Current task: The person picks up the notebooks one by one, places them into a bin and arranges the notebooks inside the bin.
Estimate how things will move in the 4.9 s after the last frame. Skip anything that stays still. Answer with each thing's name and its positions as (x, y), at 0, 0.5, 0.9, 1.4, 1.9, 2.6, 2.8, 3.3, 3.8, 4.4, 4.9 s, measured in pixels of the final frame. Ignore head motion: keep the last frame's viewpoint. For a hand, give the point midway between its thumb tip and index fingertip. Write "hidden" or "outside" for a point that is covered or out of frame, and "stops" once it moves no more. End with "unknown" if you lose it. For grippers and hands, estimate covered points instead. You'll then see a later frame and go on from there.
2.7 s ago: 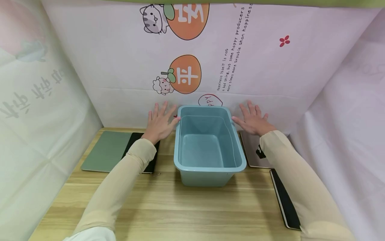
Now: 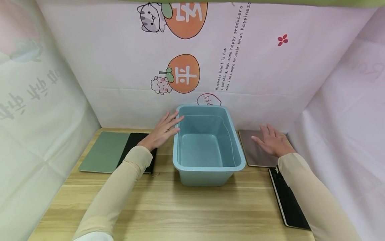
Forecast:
right hand: (261, 131) (263, 134) (263, 141) (269, 146) (270, 149) (269, 153) (270, 153) (270, 152) (270, 152) (272, 144) (274, 143)

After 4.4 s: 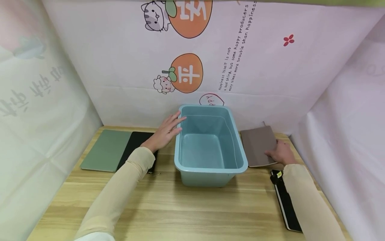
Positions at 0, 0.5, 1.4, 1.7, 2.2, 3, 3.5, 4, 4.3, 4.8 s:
brown notebook: (259, 146) (260, 146) (262, 144) (266, 143) (269, 140) (269, 131) (270, 125) (267, 118) (265, 115) (260, 111)
right hand: (275, 145) (277, 144) (280, 143) (286, 143) (290, 140) (289, 131) (291, 124) (289, 118) (288, 115) (281, 111)

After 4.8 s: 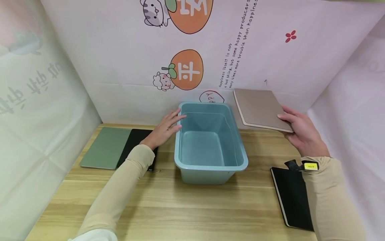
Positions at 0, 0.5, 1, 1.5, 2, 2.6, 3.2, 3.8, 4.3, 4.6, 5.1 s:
brown notebook: (260, 109) (253, 108) (246, 107) (234, 107) (226, 109) (218, 109) (212, 109) (211, 112) (209, 118) (209, 121) (206, 126)

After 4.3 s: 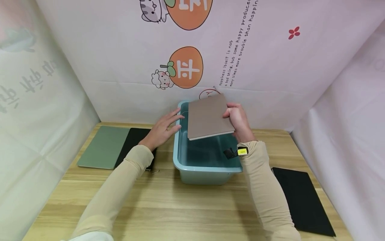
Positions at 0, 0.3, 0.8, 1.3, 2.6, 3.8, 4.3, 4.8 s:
brown notebook: (209, 117) (209, 121) (206, 126) (202, 132) (200, 140) (204, 148) stops
right hand: (230, 110) (229, 112) (225, 115) (220, 118) (214, 131) (209, 122) (208, 114) (211, 108)

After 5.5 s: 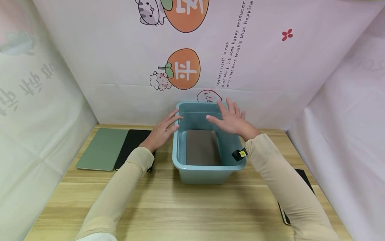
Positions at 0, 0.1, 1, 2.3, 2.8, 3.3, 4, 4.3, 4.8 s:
right hand: (217, 108) (218, 109) (228, 109) (258, 117) (271, 124) (281, 134) (289, 151) (292, 157) (292, 166)

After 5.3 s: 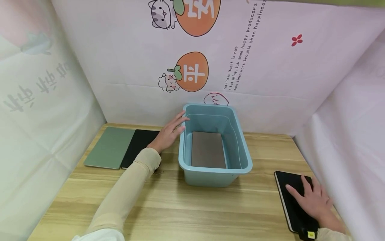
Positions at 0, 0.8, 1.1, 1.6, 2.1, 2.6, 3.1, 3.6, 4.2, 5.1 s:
black notebook: (300, 204) (300, 204) (300, 204) (300, 204) (299, 203) (298, 202) (298, 201) (295, 199) (293, 195) (292, 188)
right hand: (300, 179) (302, 186) (307, 189) (309, 193) (309, 191) (310, 189) (312, 189) (311, 186) (313, 183) (314, 177)

